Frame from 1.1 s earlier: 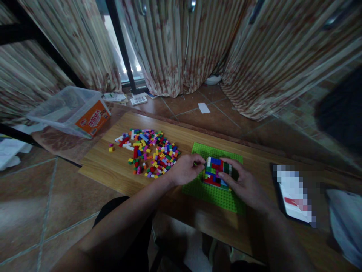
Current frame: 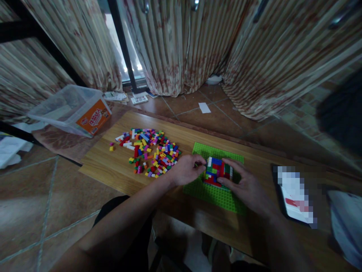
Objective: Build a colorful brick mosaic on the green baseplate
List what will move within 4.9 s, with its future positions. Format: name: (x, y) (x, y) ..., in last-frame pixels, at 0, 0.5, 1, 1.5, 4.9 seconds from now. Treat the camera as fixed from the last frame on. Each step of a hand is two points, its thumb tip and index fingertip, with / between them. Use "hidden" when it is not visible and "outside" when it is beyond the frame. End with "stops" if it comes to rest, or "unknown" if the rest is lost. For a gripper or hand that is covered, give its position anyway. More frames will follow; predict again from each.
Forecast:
left hand: (204, 168)/(207, 169) (203, 168)/(207, 169) (203, 168)/(207, 169) (204, 168)/(207, 169) (148, 131)/(153, 132)

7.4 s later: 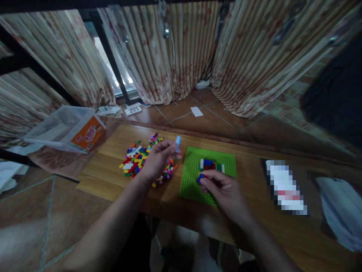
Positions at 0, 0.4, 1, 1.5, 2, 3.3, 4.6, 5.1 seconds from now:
long light blue brick: (178, 144) (169, 142) (202, 170) (246, 163) (228, 170) (218, 172) stops
blue and red brick piece: (200, 179) (178, 180) hidden hidden hidden hidden hidden hidden
left hand: (182, 148)/(181, 152) (172, 144)/(170, 150) (199, 173)/(199, 171) (205, 163)/(205, 164) (203, 164)/(205, 166) (200, 164)/(203, 167) (196, 164)/(200, 166) (195, 164)/(200, 167)
right hand: (200, 180)/(198, 179) (181, 183)/(177, 176) (198, 176)/(195, 171) (241, 160)/(238, 160) (222, 171)/(225, 177) (217, 179)/(216, 167) stops

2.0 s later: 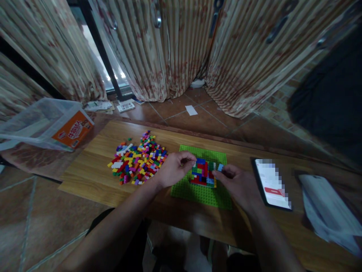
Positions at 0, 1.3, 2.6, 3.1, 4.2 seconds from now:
long light blue brick: (219, 168) (210, 170) stops
left hand: (195, 163)/(198, 165) (192, 163)/(195, 166) (188, 162)/(192, 165) (187, 163)/(193, 165) (201, 172)/(206, 164)
right hand: (213, 170)/(217, 175) (209, 177)/(208, 166) (212, 176)/(211, 165) (210, 175)/(209, 164) (208, 176)/(208, 165)

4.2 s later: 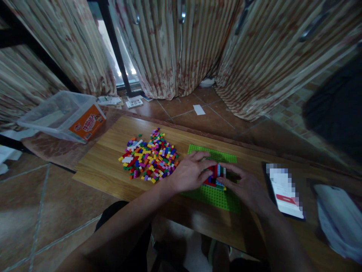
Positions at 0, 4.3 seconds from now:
left hand: (211, 173)/(216, 165) (135, 141)/(134, 139)

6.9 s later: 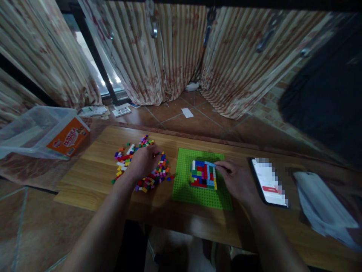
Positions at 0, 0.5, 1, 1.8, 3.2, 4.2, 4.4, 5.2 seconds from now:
long light blue brick: (210, 164) (210, 164) (212, 164) (213, 160) (162, 193) (162, 194) (162, 194) (159, 189)
left hand: (159, 157)/(163, 157) (153, 156)/(156, 157) (151, 158)/(154, 158) (149, 162)/(154, 163) (138, 142)/(139, 136) unknown
right hand: (218, 166)/(212, 166) (218, 166)/(212, 166) (220, 166)/(212, 163) (221, 168)/(218, 162) (175, 204)/(166, 201) (175, 206)/(166, 204) (173, 207)/(166, 205) (170, 210)/(162, 206)

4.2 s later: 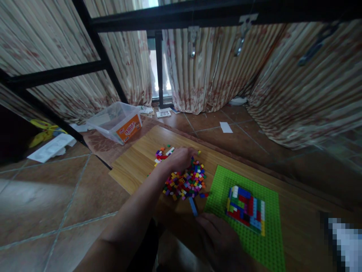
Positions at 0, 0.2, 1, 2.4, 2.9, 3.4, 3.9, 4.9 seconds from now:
small white brick: hidden hidden hidden (242, 198) (244, 203) (204, 155) (211, 165) (273, 197)
tiny white brick: hidden hidden hidden (245, 202) (245, 207) (211, 213) hidden hidden
right hand: (204, 226)/(195, 220) (203, 227)/(195, 221) (199, 230)/(192, 221) (243, 205)/(242, 205) (242, 209)/(239, 212) (213, 214)/(208, 214) (212, 210)/(206, 201) (283, 202)/(270, 195)

